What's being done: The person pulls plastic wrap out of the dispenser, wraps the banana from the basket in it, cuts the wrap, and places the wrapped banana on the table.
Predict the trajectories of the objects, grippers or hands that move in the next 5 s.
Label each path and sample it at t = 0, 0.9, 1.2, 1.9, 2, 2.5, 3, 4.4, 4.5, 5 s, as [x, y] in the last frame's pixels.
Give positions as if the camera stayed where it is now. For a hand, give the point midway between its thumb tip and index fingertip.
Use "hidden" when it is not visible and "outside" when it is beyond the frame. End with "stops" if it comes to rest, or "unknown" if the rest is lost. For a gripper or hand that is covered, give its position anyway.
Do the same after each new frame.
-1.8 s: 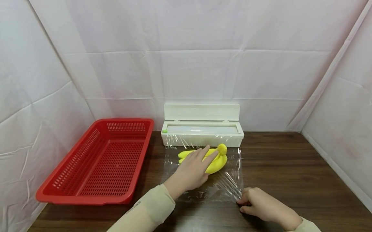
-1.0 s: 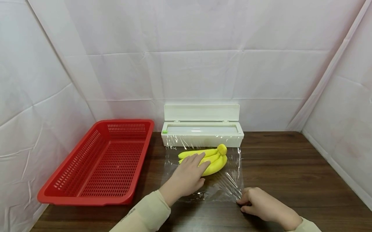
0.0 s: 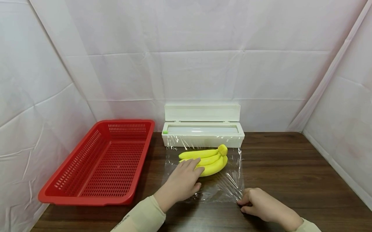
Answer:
clear plastic wrap sheet: [203, 175] [203, 175] [203, 175] [203, 175] [203, 175] [203, 176] [204, 175] [203, 167] [203, 165] [204, 160]
left hand: [203, 174] [196, 177] [192, 178] [184, 188] [183, 190] [175, 196] [174, 194] [175, 177] [176, 175] [178, 165]
right hand: [237, 203] [238, 204] [238, 204] [238, 204] [238, 204] [238, 203] [239, 201] [242, 177] [242, 174] [239, 165]

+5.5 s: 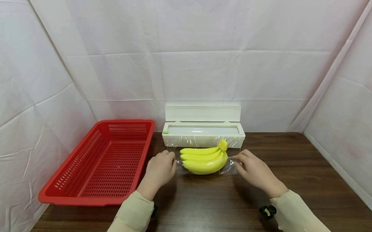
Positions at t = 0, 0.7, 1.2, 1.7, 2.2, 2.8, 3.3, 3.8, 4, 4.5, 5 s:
yellow banana bunch: [205, 160] [202, 157] [202, 156] [201, 155] [202, 154] [201, 153] [201, 152] stops
clear plastic wrap sheet: [204, 158] [203, 156] [203, 154] [203, 154] [202, 154] [202, 153] [202, 152] stops
left hand: [176, 161] [175, 157] [176, 154] [177, 153] [200, 158] [208, 157] [206, 158] [204, 153] [204, 152] [202, 150] [202, 153]
right hand: [233, 159] [228, 152] [224, 153] [222, 150] [222, 150] [222, 151] [222, 140] [224, 141] [221, 144] [214, 150] [207, 153]

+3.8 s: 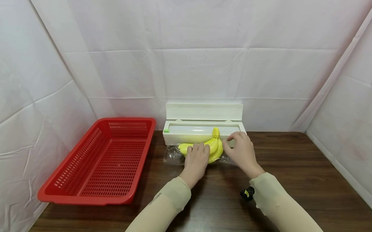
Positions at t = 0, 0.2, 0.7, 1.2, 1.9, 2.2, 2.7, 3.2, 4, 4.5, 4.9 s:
right hand: [226, 141] [223, 143] [215, 150] [209, 153] [208, 153] [207, 152] [207, 150] [209, 151] [208, 154] stops

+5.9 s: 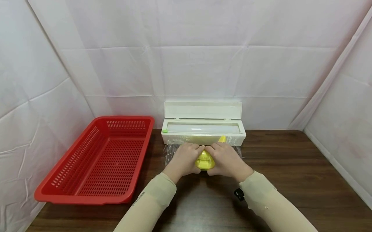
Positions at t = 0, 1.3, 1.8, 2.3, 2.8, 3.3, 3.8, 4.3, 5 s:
yellow banana bunch: [204, 157] [205, 164] [206, 167] [207, 170] [207, 172] [207, 173] [207, 170] [206, 167] [206, 165]
left hand: [203, 156] [202, 166] [202, 170] [204, 173] [204, 174] [206, 173] [206, 169] [206, 162] [205, 165]
right hand: [207, 158] [209, 164] [209, 168] [211, 170] [211, 172] [211, 172] [211, 170] [209, 167] [209, 166]

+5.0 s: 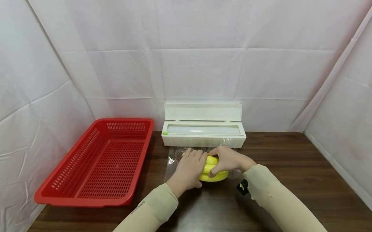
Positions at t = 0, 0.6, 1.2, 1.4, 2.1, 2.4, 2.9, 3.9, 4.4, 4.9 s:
yellow banana bunch: [206, 167] [206, 165] [207, 164] [207, 163] [207, 162] [206, 161] [206, 159] [204, 160] stops
left hand: [205, 167] [204, 165] [204, 163] [204, 164] [204, 162] [204, 160] stops
right hand: [209, 168] [209, 162] [211, 161] [211, 161] [212, 159] [211, 160] [209, 158] [206, 156] stops

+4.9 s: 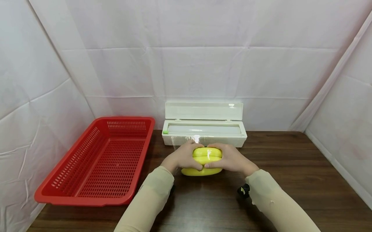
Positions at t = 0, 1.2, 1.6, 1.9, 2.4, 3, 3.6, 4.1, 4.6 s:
yellow banana bunch: [205, 161] [207, 158] [207, 157] [206, 157] [207, 156] stops

